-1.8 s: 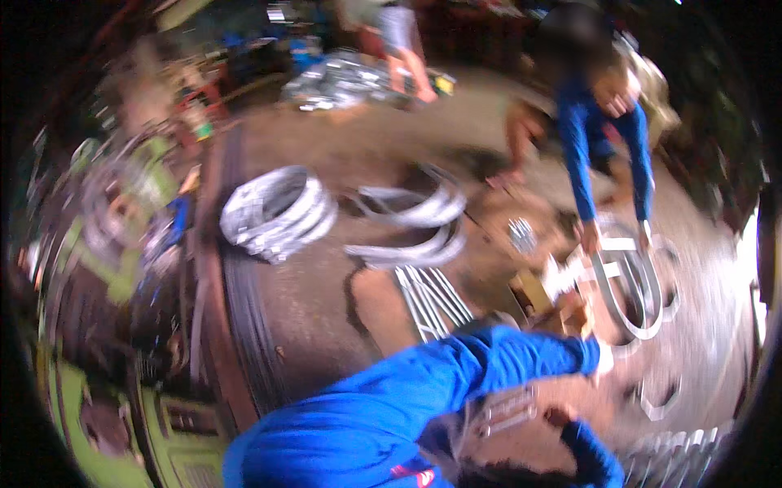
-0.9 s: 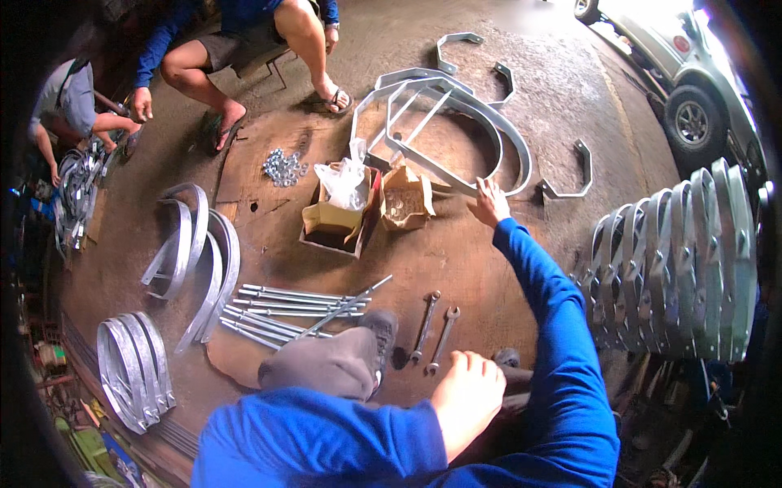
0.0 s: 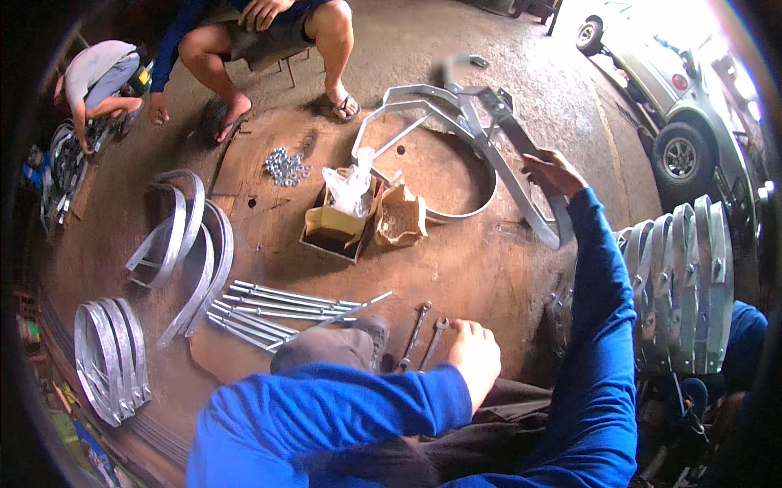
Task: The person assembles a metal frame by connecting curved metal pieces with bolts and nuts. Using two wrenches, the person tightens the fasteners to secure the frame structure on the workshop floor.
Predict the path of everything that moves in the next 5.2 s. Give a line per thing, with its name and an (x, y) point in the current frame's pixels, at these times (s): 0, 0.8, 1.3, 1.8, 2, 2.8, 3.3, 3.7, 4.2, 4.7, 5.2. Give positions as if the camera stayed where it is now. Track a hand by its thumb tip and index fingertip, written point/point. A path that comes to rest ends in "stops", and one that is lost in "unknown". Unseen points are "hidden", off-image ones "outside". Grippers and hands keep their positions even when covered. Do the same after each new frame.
D-shaped metal frame with cross rod: (513, 165) (503, 291) (464, 295) (467, 310) (458, 309) stops
left hand: (479, 361)/(477, 340) (423, 264)/(445, 220) (465, 375)/(458, 345) (505, 384)/(496, 375) (497, 370)/(491, 366) (385, 167)/(378, 154) (346, 324)/(347, 324) (394, 337)/(396, 338) (378, 327)/(385, 329) (377, 331)/(389, 334) (359, 341)/(376, 338)
right hand: (521, 159)/(520, 163) (528, 283)/(538, 277) (526, 331)/(524, 309) (532, 327)/(534, 317) (523, 311)/(525, 314) (557, 337)/(558, 332) (468, 373)/(468, 373) (450, 359)/(451, 361) (400, 343)/(405, 339) (388, 345)/(394, 342) (395, 370)/(401, 358)

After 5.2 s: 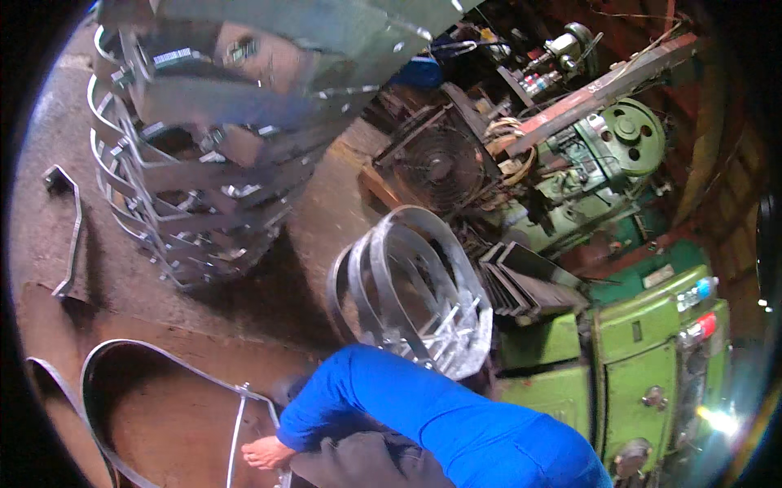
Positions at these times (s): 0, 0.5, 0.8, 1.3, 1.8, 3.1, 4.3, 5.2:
double open-end wrench: (245, 463) (245, 463) (245, 463) (245, 463) (264, 360) (292, 358) (291, 365) (257, 343)
combination wrench with ring end: hidden hidden hidden hidden hidden (197, 422) outside outside
left hand: outside outside outside (225, 480)/(227, 487) outside (220, 407)/(211, 408) outside outside
right hand: (274, 467)/(258, 461) (289, 464)/(284, 460) (273, 468)/(270, 463) (284, 443)/(276, 431) (282, 395)/(278, 380) (278, 376)/(269, 370) (290, 392)/(276, 381) (253, 370)/(241, 362)

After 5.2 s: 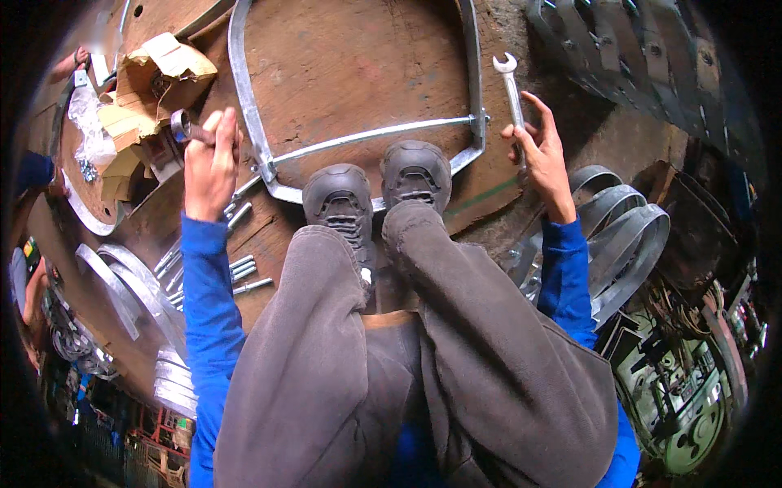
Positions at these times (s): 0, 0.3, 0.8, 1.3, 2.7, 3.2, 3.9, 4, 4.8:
double open-end wrench: (518, 120) (554, 138) (551, 131) (554, 114) (486, 66) (503, 180) (483, 71) (483, 72) (508, 176)
combination wrench with ring end: (205, 135) (242, 68) (306, 34) (313, 27) (300, 47) stops
left hand: (229, 114)/(234, 141) (265, 58)/(264, 62) (285, 80)/(277, 71) (307, 66)/(298, 58) (339, 149)/(336, 142) stops
right hand: (520, 127)/(514, 111) (546, 135)/(530, 108) (588, 112)/(547, 120) (574, 102)/(546, 108) (474, 66)/(494, 76) (490, 167)/(494, 162) (468, 66)/(489, 83) (463, 59)/(481, 64) (503, 167)/(501, 152)

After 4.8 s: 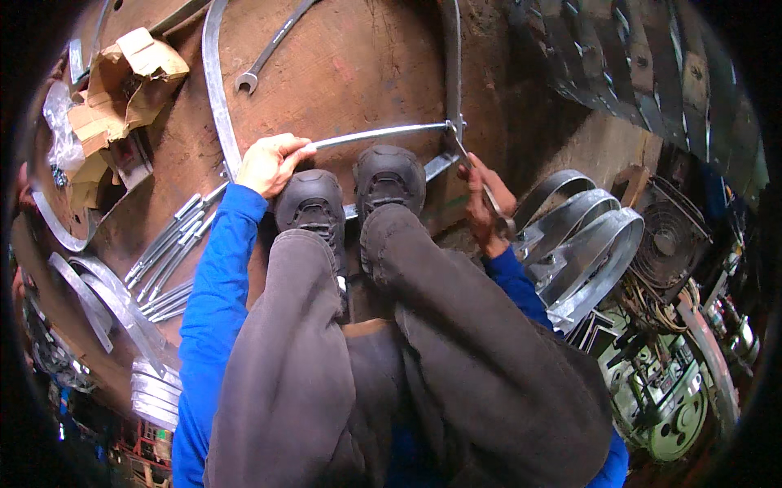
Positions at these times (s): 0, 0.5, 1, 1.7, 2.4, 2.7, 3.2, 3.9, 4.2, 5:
double open-end wrench: (481, 181) (486, 103) (497, 145) (503, 140) (500, 143) (503, 146) stops
combination wrench with ring end: (274, 44) (274, 44) (274, 44) (253, 49) (192, 216) (212, 228) (207, 233) (218, 231) (192, 169) (196, 176)
left hand: (308, 152)/(306, 145) (306, 152)/(303, 146) (309, 153)/(305, 146) (272, 9)/(264, 14) (198, 198)/(187, 205) (221, 211)/(216, 219) (216, 193)/(212, 172) (220, 200)/(223, 183) (211, 143)/(221, 128) (220, 143)/(230, 133)
right hand: (476, 171)/(474, 156) (467, 111)/(477, 107) (482, 138)/(480, 132) (491, 131)/(486, 130) (492, 133)/(484, 129) (494, 134)/(484, 131) (493, 137)/(485, 132) (492, 136)/(483, 132) (492, 143)/(482, 135) (492, 144)/(483, 137)

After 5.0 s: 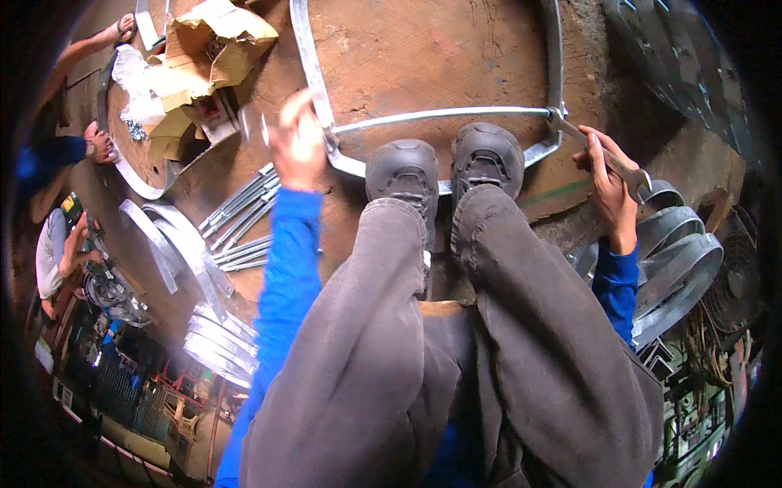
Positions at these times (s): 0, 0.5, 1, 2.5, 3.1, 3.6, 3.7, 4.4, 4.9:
double open-end wrench: (601, 150) (610, 129) (592, 88) (562, 69) (595, 114) (566, 187) (573, 189) (593, 86) (590, 81)
combination wrench with ring end: (287, 134) (283, 116) (303, 75) (316, 201) (304, 151) (296, 68) (274, 89) (321, 201) (276, 150)
left hand: (315, 104)/(325, 96) (305, 101)/(315, 84) (315, 71)/(329, 64) (326, 171)/(326, 156) (318, 128)/(330, 110) (310, 71)/(326, 65) (304, 82)/(320, 72) (327, 168)/(332, 153) (303, 122)/(309, 105)
right hand: (594, 141)/(585, 132) (595, 117)/(590, 112) (571, 95)/(574, 91) (553, 37)/(574, 72) (584, 105)/(576, 108) (561, 179)/(561, 160) (572, 180)/(569, 161) (588, 90)/(574, 55) (581, 57)/(578, 55)

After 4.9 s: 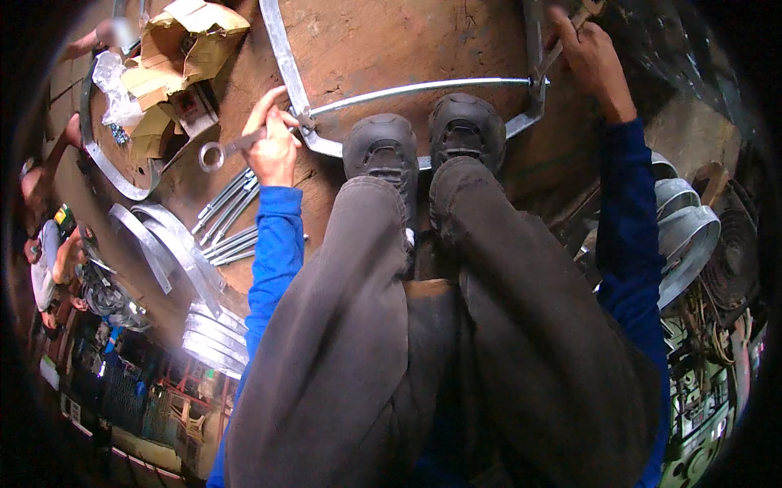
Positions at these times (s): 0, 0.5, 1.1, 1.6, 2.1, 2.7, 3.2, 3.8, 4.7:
double open-end wrench: (565, 43) (576, 88) (569, 164) (561, 151) (596, 101) (585, 45) (594, 44) (594, 41) (585, 43)
combination wrench with ring end: (250, 140) (248, 111) (224, 85) (252, 73) (293, 187) (233, 134) (260, 82) (293, 105) (250, 77)
left hand: (274, 110)/(279, 93) (273, 92)/(285, 78) (247, 73)/(265, 66) (266, 64)/(276, 61) (296, 162)/(304, 156) (257, 112)/(271, 106) (275, 83)/(289, 81) (304, 116)/(303, 108) (263, 61)/(276, 70)
right hand: (552, 19)/(550, 18) (561, 67)/(550, 70) (568, 165)/(559, 144) (565, 156)/(557, 136) (579, 71)/(563, 84) (582, 31)/(572, 12) (589, 29)/(582, 18) (593, 35)/(582, 14) (579, 28)/(573, 20)

